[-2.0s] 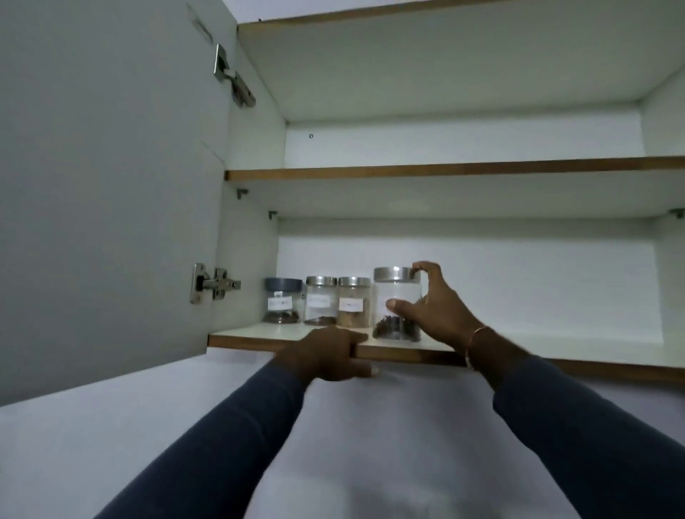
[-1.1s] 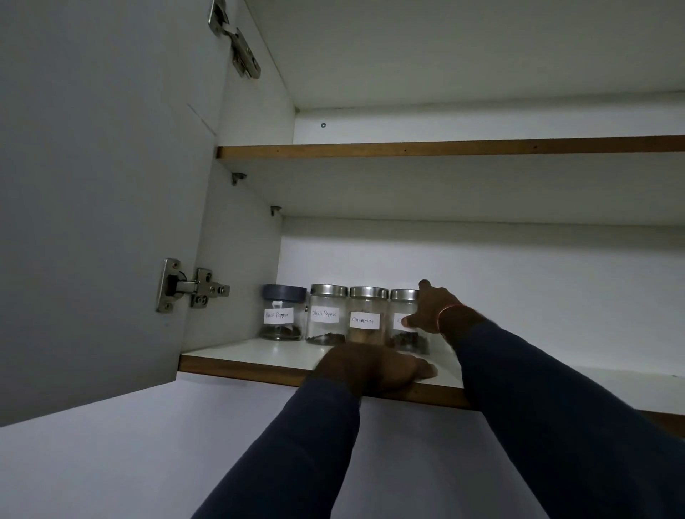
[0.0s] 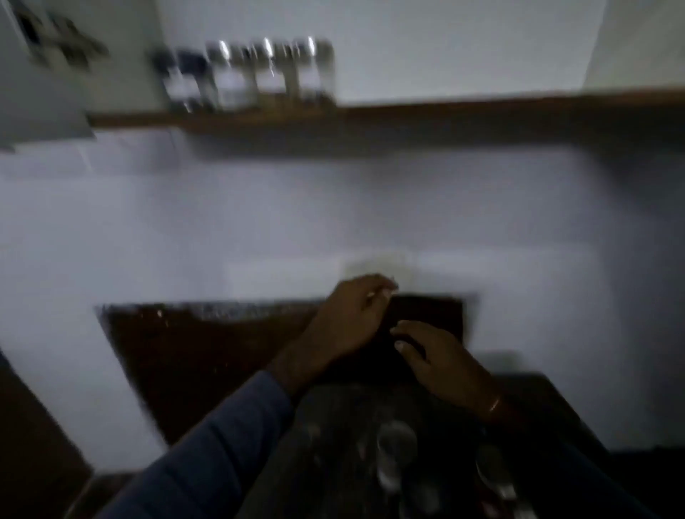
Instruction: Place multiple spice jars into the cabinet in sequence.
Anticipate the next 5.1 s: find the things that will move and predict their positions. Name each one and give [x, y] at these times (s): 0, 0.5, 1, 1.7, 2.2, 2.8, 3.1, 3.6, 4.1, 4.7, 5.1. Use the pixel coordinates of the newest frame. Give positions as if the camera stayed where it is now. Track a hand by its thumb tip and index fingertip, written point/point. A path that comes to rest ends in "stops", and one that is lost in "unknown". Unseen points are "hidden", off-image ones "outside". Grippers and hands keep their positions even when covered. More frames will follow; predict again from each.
steel-lidded jar of brown cinnamon: hidden outside outside outside [440, 517] [376, 387] [333, 113] [335, 66] [355, 77] stops
left hand: [382, 289]/[393, 287] outside outside outside outside [367, 412]/[352, 369] [316, 143]/[303, 86] [307, 96]/[310, 106] [312, 98]/[311, 118] [301, 86]/[288, 107] [330, 212]/[339, 214]
right hand: [399, 346]/[391, 332] outside outside outside/[498, 499] [460, 483]/[451, 459] [390, 374]/[404, 336] [336, 98]/[364, 46] [322, 53]/[334, 21] [349, 70]/[361, 48] [349, 64]/[363, 8] [353, 220]/[347, 222]

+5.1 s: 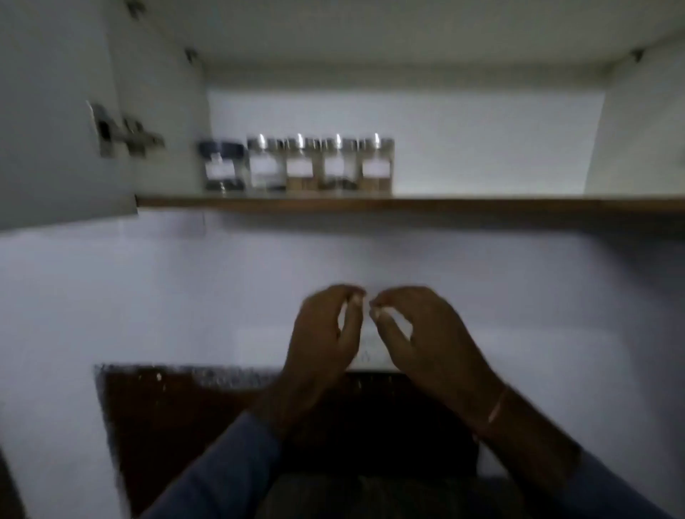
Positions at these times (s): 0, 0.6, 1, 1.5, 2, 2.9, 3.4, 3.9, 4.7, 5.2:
steel-lidded jar of green fennel: outside outside outside outside outside [378, 494] [433, 156] [432, 157] [413, 164] [414, 165]
left hand: [353, 297]/[361, 298] outside outside outside outside outside/[371, 490] [426, 179]/[431, 135] [398, 184]/[400, 188] [403, 196]/[395, 199] [405, 183]/[397, 195]
right hand: [377, 309]/[370, 310] outside outside outside outside/[345, 517] [401, 445]/[380, 427] [446, 127]/[439, 113] [428, 137]/[439, 123] [413, 152]/[423, 147] [416, 154]/[435, 129]

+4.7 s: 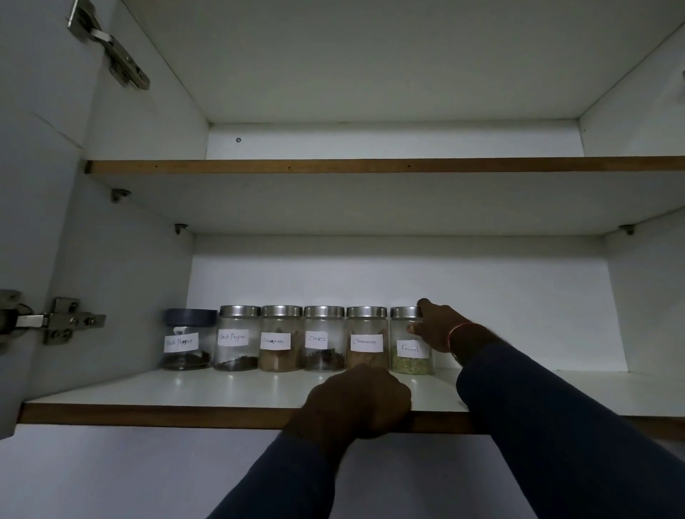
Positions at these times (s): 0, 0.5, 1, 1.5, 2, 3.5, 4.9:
left hand: [400, 395]/[390, 395] [400, 378]/[391, 393] [399, 364]/[380, 386] unknown
right hand: [409, 326]/[420, 318] [412, 327]/[432, 299] [441, 365]/[446, 369] unknown

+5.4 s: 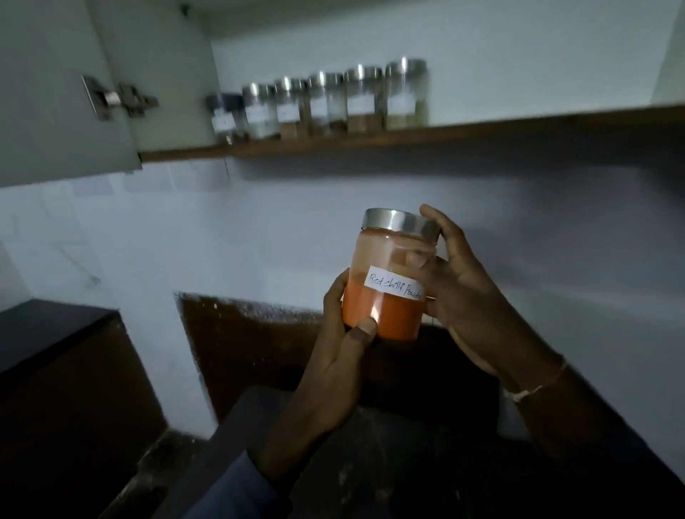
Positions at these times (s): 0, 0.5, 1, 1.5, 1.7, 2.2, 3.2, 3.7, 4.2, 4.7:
steel-lidded jar of red chilli powder: [390, 275] [426, 58] [452, 86] [452, 90] [449, 91] [445, 79] stops
left hand: [374, 321]/[359, 267] [407, 95]/[409, 66] [417, 118]/[417, 129] [416, 119]/[417, 132] [416, 116]/[416, 131] [412, 115]/[396, 143] outside outside [284, 509]/[290, 485] [260, 502]/[281, 462]
right hand: [409, 254]/[424, 203] [420, 47]/[440, 8] [443, 81]/[464, 56] [445, 88]/[463, 65] [443, 88]/[461, 64] [419, 69]/[446, 43] outside outside outside/[321, 489] [309, 502]/[315, 472]

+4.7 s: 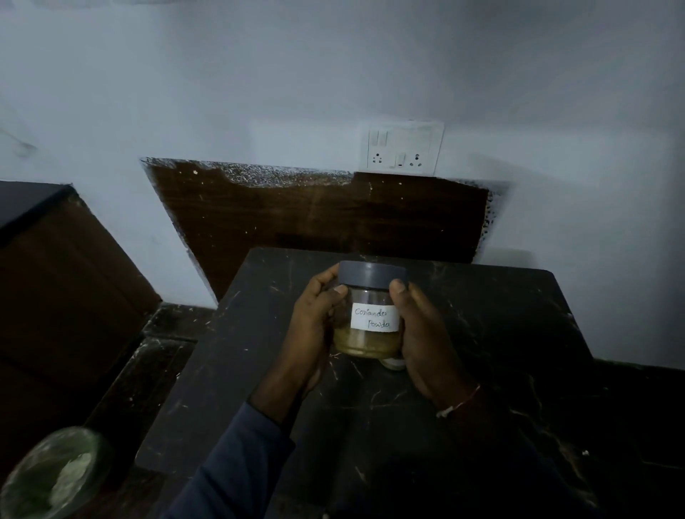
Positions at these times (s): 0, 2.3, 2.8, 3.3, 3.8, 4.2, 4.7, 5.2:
grey-lidded jar of coriander powder: [370, 310] outside outside outside outside stops
grey-lidded jar of garam masala: [393, 362] [393, 362] [393, 362] [393, 362] [393, 362] [393, 362] [394, 336] [389, 343]
right hand: [393, 283]/[378, 274] outside outside outside outside [482, 201]/[487, 185] [383, 357]/[414, 304] [394, 326]/[395, 310]

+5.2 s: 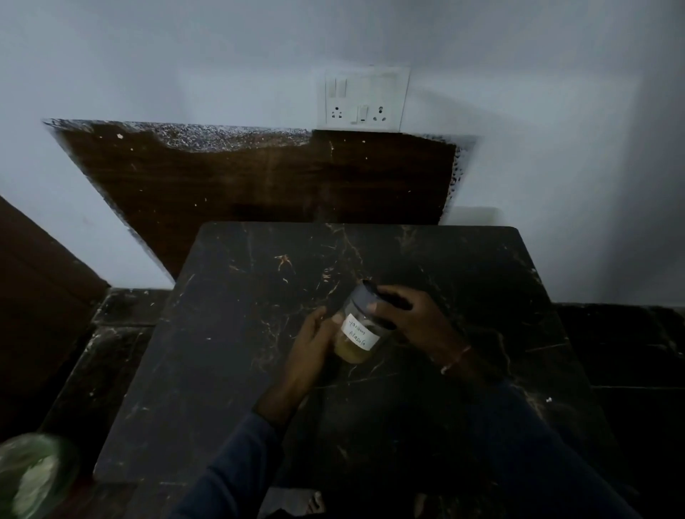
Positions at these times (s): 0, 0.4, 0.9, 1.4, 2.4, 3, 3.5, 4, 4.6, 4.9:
grey-lidded jar of garam masala: [364, 323] [369, 327] [342, 331] [428, 268] outside outside outside outside outside outside
left hand: [343, 315]/[335, 308] [341, 330]/[353, 311] [318, 337]/[342, 315] [408, 265]/[417, 261] outside outside outside outside outside outside
right hand: [368, 306]/[369, 287] [394, 285]/[380, 273] [359, 300]/[380, 264] [444, 239]/[464, 176] outside outside outside outside outside outside

